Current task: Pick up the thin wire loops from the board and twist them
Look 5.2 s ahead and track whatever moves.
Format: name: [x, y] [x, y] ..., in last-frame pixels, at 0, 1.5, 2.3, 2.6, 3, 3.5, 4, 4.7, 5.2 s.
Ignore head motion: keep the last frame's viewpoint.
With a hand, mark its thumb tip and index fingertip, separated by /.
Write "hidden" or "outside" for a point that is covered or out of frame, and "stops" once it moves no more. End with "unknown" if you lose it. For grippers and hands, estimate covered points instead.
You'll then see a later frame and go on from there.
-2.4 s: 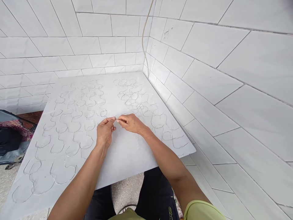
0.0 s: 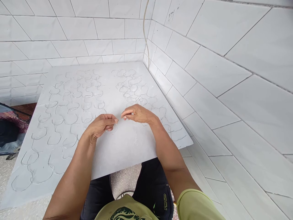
thin wire loop: [119, 119] [119, 112] [118, 110] [116, 111] [118, 110] [117, 110] [116, 111] [115, 112] [115, 108]
left hand: [119, 121]/[116, 123] [117, 114]/[115, 117] [116, 112]/[113, 115] [113, 109]/[115, 111] [115, 111]/[117, 112] [114, 112]/[113, 117] [112, 115]/[110, 121] [115, 108]/[115, 109] [113, 110]/[114, 112]
right hand: [126, 117]/[122, 120] [122, 111]/[120, 108] [121, 109]/[122, 112] [116, 113]/[119, 119] [119, 110]/[124, 115] [120, 109]/[127, 114] [119, 110]/[127, 114] [116, 118]/[124, 120] [118, 107]/[117, 105]

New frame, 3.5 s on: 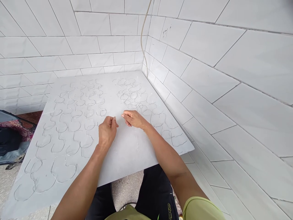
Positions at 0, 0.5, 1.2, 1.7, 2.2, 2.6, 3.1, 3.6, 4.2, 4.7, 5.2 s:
left hand: [116, 119]/[115, 124] [114, 122]/[112, 127] [117, 115]/[117, 116] [115, 116]/[116, 119] [116, 117]/[117, 120] [113, 116]/[114, 118] [115, 118]/[116, 121] [115, 118]/[115, 121] [110, 113]/[110, 113] [116, 116]/[117, 119] [114, 114]/[116, 114]
right hand: [122, 115]/[128, 120] [121, 117]/[129, 121] [118, 124]/[125, 127] [120, 114]/[119, 112] [121, 112]/[120, 116] [117, 122]/[117, 125] [122, 114]/[121, 115] [121, 114]/[123, 120] [118, 121]/[120, 125] [125, 115]/[123, 118] [123, 117]/[121, 120]

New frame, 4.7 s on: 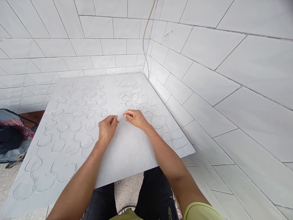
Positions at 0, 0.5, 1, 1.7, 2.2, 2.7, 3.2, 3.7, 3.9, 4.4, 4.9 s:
thin wire loop: [120, 116] [119, 116] [117, 118] [116, 121] [116, 121] [122, 118] [119, 120] [118, 122] [118, 122] [116, 120] [119, 119]
left hand: [117, 117]/[119, 120] [115, 115]/[117, 115] [115, 115]/[117, 114] [116, 118]/[116, 118] [115, 117]/[116, 116] [120, 119]/[121, 121] [118, 117]/[117, 111] [116, 120]/[118, 118] [116, 120]/[117, 118] [111, 114]/[111, 115] [119, 116]/[119, 119]
right hand: [126, 116]/[124, 119] [125, 118]/[122, 121] [124, 120]/[118, 122] [124, 123]/[116, 127] [124, 123]/[117, 127] [127, 115]/[124, 119] [124, 122]/[124, 128] [124, 125]/[122, 130] [124, 125]/[122, 130] [123, 122]/[122, 126] [124, 119]/[123, 123]

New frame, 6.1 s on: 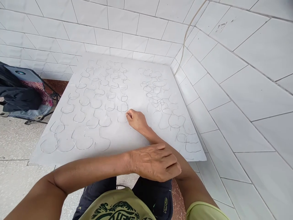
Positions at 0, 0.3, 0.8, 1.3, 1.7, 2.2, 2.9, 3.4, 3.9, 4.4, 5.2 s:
thin wire loop: [163, 122] [163, 122] [163, 122] [163, 122] [161, 122] [158, 139] [148, 158] [146, 159] [147, 161] [145, 169] [146, 167]
left hand: [172, 164]/[168, 167] [157, 169]/[161, 168] [113, 156]/[116, 151] [113, 155]/[115, 151] [113, 155]/[116, 151] [124, 156]/[123, 147] [142, 157]/[144, 156] [139, 156]/[141, 153] [139, 157]/[141, 154] [140, 159]/[140, 156] [142, 160]/[141, 155]
right hand: [128, 115]/[128, 119] [128, 113]/[129, 117] [141, 129]/[138, 128] [171, 130]/[168, 130] [161, 125]/[159, 127] [158, 138]/[158, 140] [151, 153]/[148, 153] [146, 157]/[144, 156] [154, 159]/[147, 157] [152, 164]/[148, 170] [153, 162]/[152, 169]

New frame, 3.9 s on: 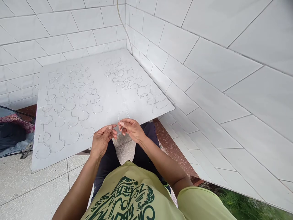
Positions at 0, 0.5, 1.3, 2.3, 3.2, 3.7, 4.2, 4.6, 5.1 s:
thin wire loop: [118, 126] [118, 132] [120, 132] [122, 132] [114, 127] [116, 126] [115, 130] [118, 126] [121, 124]
left hand: [112, 127]/[116, 126] [113, 128]/[117, 128] [117, 129]/[119, 128] [118, 129]/[120, 126] [115, 124]/[115, 123] [110, 125]/[113, 124] [111, 125]/[114, 123] [120, 129]/[122, 131] [129, 135]/[119, 118]
right hand: [122, 123]/[119, 125] [122, 127]/[123, 133] [124, 126]/[128, 133] [128, 124]/[128, 131] [118, 130]/[114, 127] [123, 122]/[121, 125] [130, 119]/[121, 127] [117, 120]/[114, 124] [119, 116]/[119, 122]

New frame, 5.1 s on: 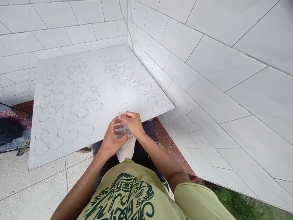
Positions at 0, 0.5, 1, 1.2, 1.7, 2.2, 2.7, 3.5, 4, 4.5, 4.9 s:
thin wire loop: [121, 122] [117, 124] [116, 126] [118, 129] [122, 136] [124, 129] [121, 129] [120, 129] [123, 129] [122, 126] [120, 127]
left hand: [129, 134]/[119, 117] [119, 127]/[120, 127] [120, 130]/[121, 133] [120, 132]/[122, 134] [126, 140]/[126, 143] [124, 130]/[126, 138] [123, 132]/[125, 134] [120, 130]/[122, 131] [122, 134]/[124, 136] [121, 132]/[123, 133] [122, 131]/[124, 132]
right hand: [119, 114]/[119, 120] [117, 119]/[116, 122] [121, 120]/[116, 121] [122, 127]/[118, 128] [127, 134]/[125, 137] [127, 127]/[126, 130] [123, 127]/[119, 127] [125, 126]/[119, 125] [128, 124]/[127, 127] [126, 122]/[126, 124] [125, 121]/[125, 124]

